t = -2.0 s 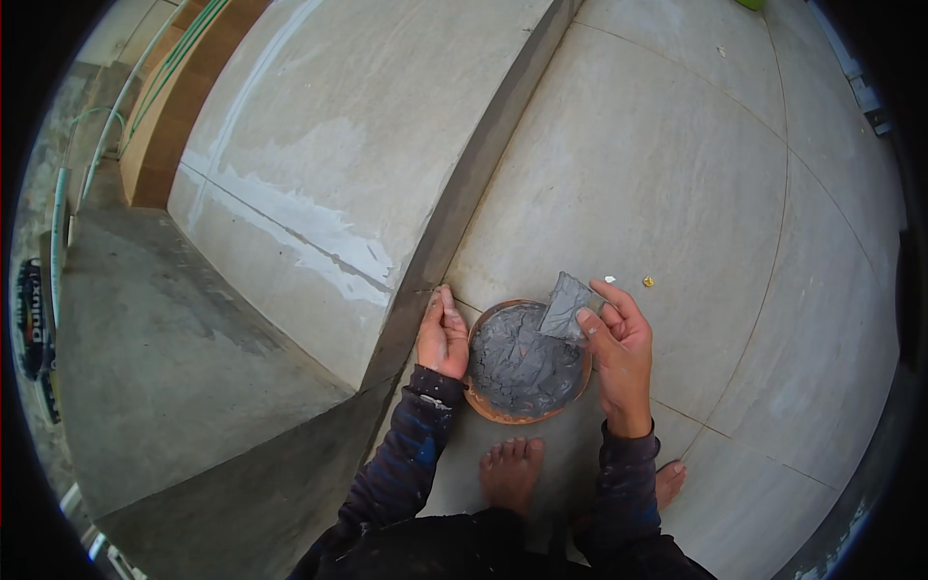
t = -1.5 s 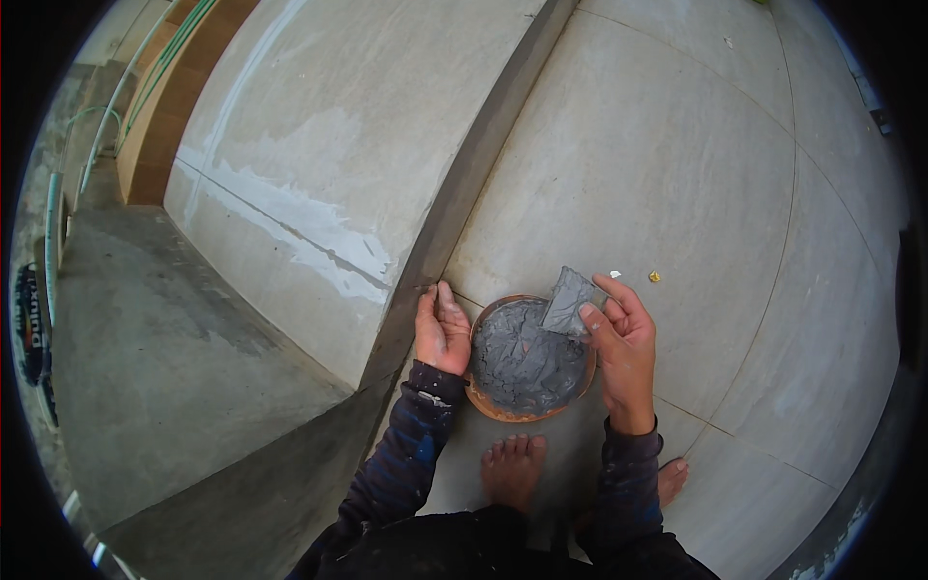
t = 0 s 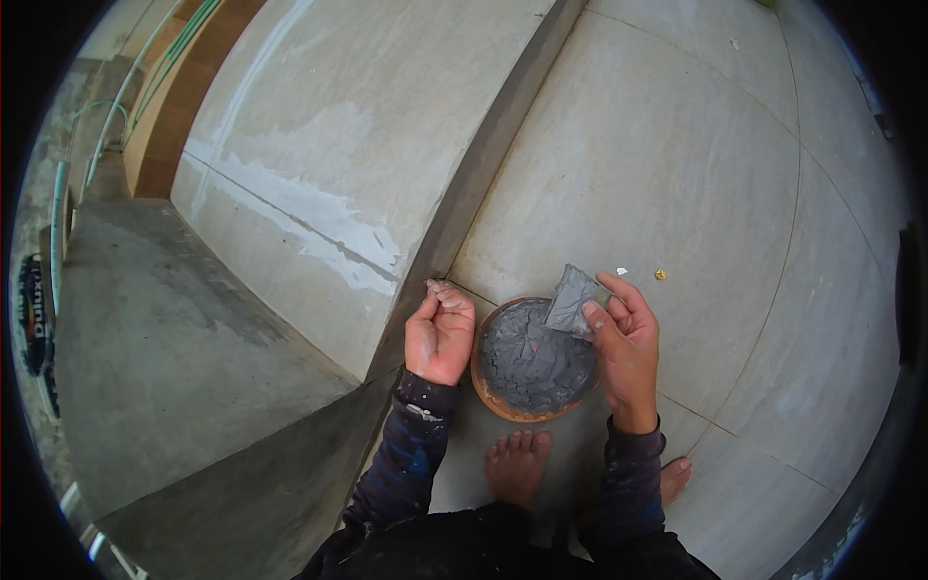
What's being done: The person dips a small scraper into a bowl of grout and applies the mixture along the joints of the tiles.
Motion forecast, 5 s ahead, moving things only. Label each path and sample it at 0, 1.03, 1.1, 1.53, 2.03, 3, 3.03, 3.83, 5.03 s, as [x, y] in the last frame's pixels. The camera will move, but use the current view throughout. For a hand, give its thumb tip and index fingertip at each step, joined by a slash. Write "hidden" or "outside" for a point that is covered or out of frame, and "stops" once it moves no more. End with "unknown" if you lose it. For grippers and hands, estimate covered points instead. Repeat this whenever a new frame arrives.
small grout-covered scraper: [574, 302] [574, 302] [576, 302] [583, 301] [586, 299] [489, 308] [486, 307] [430, 294] [472, 252]
left hand: [427, 288]/[427, 282] [434, 291]/[431, 284] [433, 291]/[429, 284] [427, 290]/[422, 283] [426, 288]/[421, 282] [455, 353]/[459, 357] [462, 358]/[464, 360] [451, 395]/[435, 383] [438, 404]/[438, 397]
right hand: [585, 306]/[595, 274] [584, 307]/[593, 275] [586, 306]/[594, 274] [593, 305]/[603, 273] [597, 304]/[606, 274] [496, 320]/[508, 288] [492, 318]/[506, 287] [426, 322]/[432, 291] [473, 265]/[485, 242]

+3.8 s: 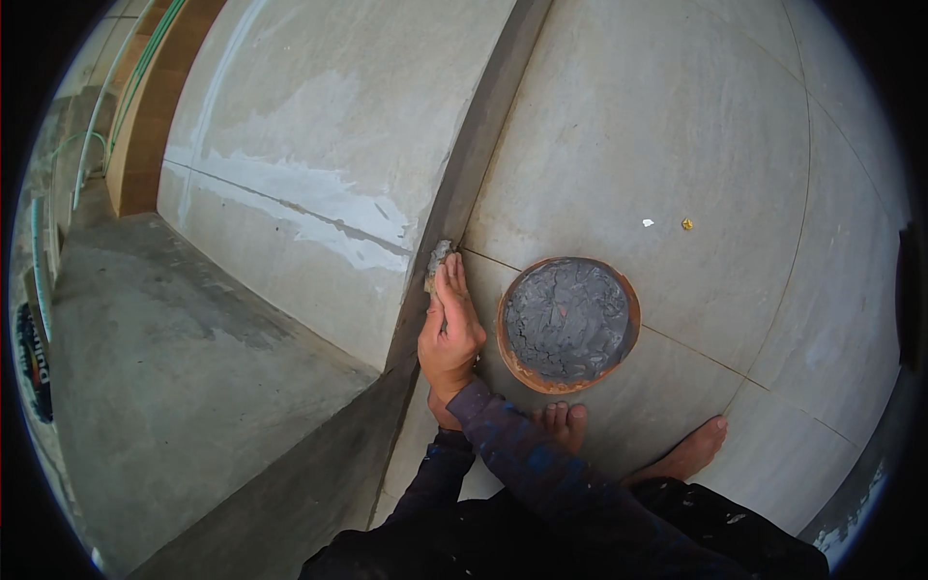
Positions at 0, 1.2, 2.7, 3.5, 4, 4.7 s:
small grout-covered scraper: [439, 265] [481, 213] [420, 289] [458, 264] [425, 290] [444, 266]
right hand: [438, 296]/[442, 261] [483, 228]/[494, 202] [445, 309]/[441, 278] [451, 268]/[466, 243] [425, 315]/[450, 259] [437, 293]/[447, 251]

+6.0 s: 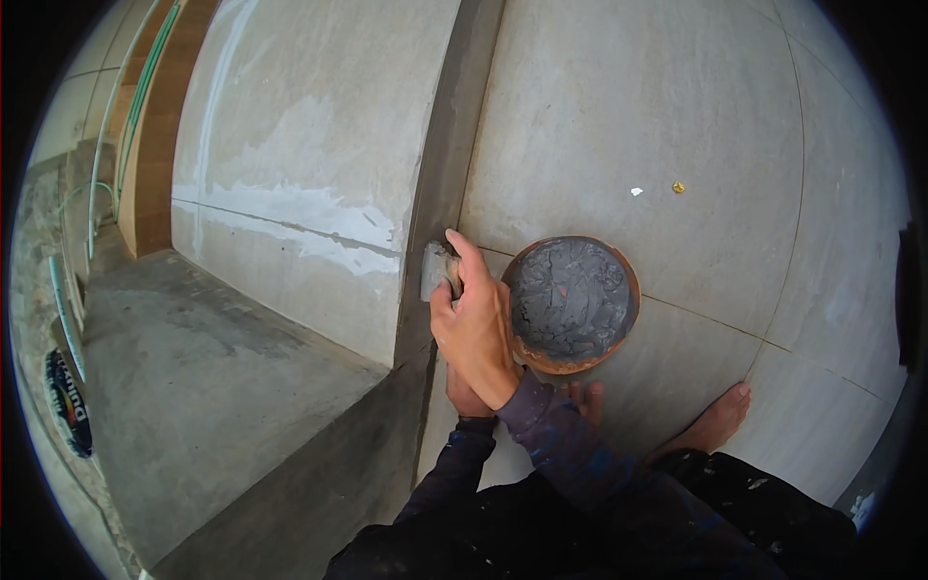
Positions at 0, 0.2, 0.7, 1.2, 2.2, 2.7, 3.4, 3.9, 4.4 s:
small grout-covered scraper: [439, 271] [433, 272] [451, 280] [472, 253] [484, 233] [458, 254] [461, 258] [418, 319] [567, 291]
left hand: [492, 360]/[479, 354] [494, 364]/[485, 355] [484, 365]/[478, 361] [482, 369]/[480, 360] [480, 370]/[478, 361] [483, 367]/[480, 359] [480, 368]/[478, 359] [485, 361]/[481, 352] [501, 344]/[500, 328]
right hand: [445, 284]/[458, 234] [439, 289]/[451, 235] [457, 298]/[474, 261] [478, 233]/[492, 226] [487, 237]/[504, 207] [455, 264]/[467, 230] [460, 276]/[466, 246] [436, 333]/[434, 311] [584, 305]/[570, 289]

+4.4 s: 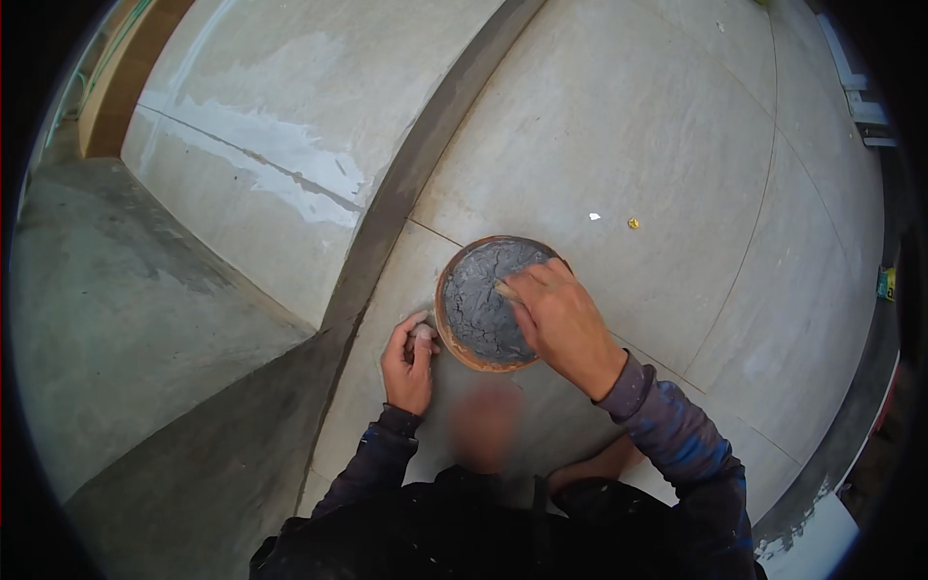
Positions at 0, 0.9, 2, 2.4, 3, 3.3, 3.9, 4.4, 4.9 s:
small grout-covered scraper: [503, 289] [386, 251] [392, 224] [349, 281] [340, 334] [335, 336] [355, 303] [347, 304] [382, 224]
left hand: [421, 332]/[422, 317] [372, 375]/[370, 366] [371, 378]/[368, 370] [375, 373]/[370, 365] [374, 377]/[368, 370] [373, 376]/[368, 370] [374, 375]/[371, 370] [363, 392]/[357, 384] [371, 381]/[362, 374]
right hand: [518, 305]/[507, 287] [395, 273]/[400, 250] [395, 262]/[406, 237] [370, 311]/[362, 275] [356, 355]/[347, 325] [351, 357]/[347, 329] [356, 334]/[360, 305] [351, 336]/[355, 305] [383, 264]/[388, 229]

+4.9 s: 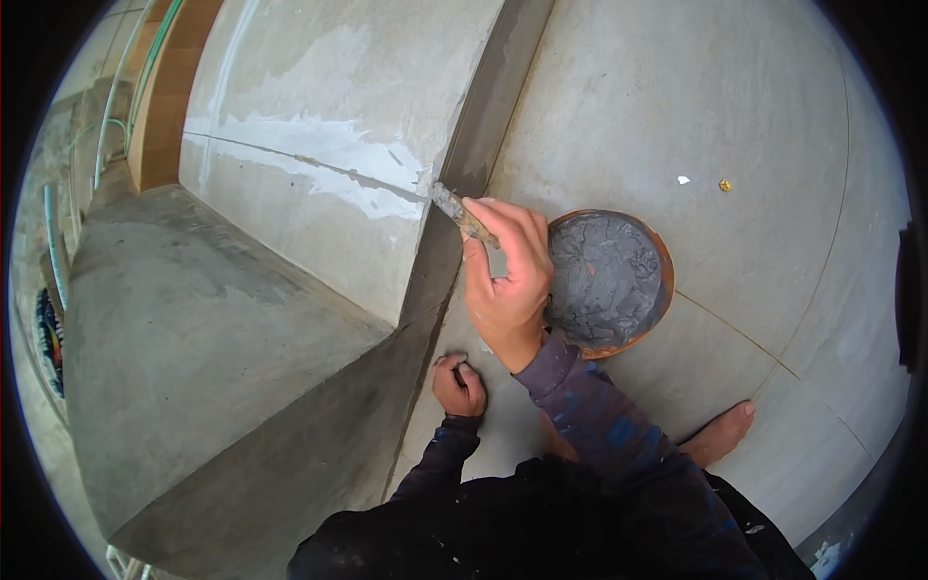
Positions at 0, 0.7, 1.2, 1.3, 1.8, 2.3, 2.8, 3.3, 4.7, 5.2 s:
small grout-covered scraper: [458, 213] [486, 220] [503, 224] [498, 212] [498, 210] [796, 286] [733, 281] hidden hidden hidden
orange bowl of gray grout: [600, 284] [600, 284] [600, 284] [600, 284] [589, 288] [643, 260] [665, 251] [766, 129] hidden hidden
left hand: [464, 366]/[455, 359] [496, 357]/[487, 346] [474, 357]/[468, 347] [488, 352]/[482, 341] [526, 324]/[525, 306] [584, 292]/[581, 269] [590, 272]/[581, 249] [586, 231]/[597, 143] unknown
right hand: [465, 254]/[465, 217] [405, 297]/[398, 270] [498, 221]/[512, 209] [498, 211]/[512, 204] [510, 209]/[525, 161] [804, 311]/[796, 275] [740, 284]/[733, 263] unknown

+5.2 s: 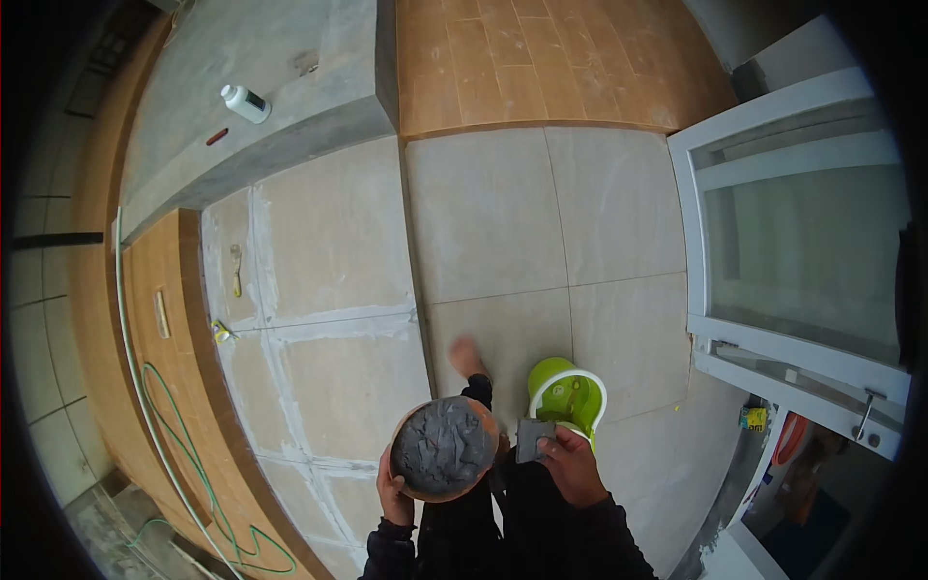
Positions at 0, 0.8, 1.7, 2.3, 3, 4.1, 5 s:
small grout-covered scraper: [535, 439] [491, 158] [422, 165] [407, 161] [411, 186] [411, 182] [409, 205]
orange bowl of gray grout: [444, 448] [459, 216] [471, 231] [469, 232] [468, 229] [469, 233] [471, 239]
left hand: [397, 471]/[397, 437] [438, 275]/[426, 262] [469, 267]/[456, 260] [470, 267]/[456, 264] [469, 262]/[454, 263] [470, 266]/[455, 267] [471, 272]/[456, 272]
right hand: [541, 440]/[532, 432] [494, 152]/[492, 159] [422, 163]/[423, 164] [406, 163]/[408, 161] [413, 191]/[412, 184] [415, 189]/[411, 176] [416, 207]/[407, 198]

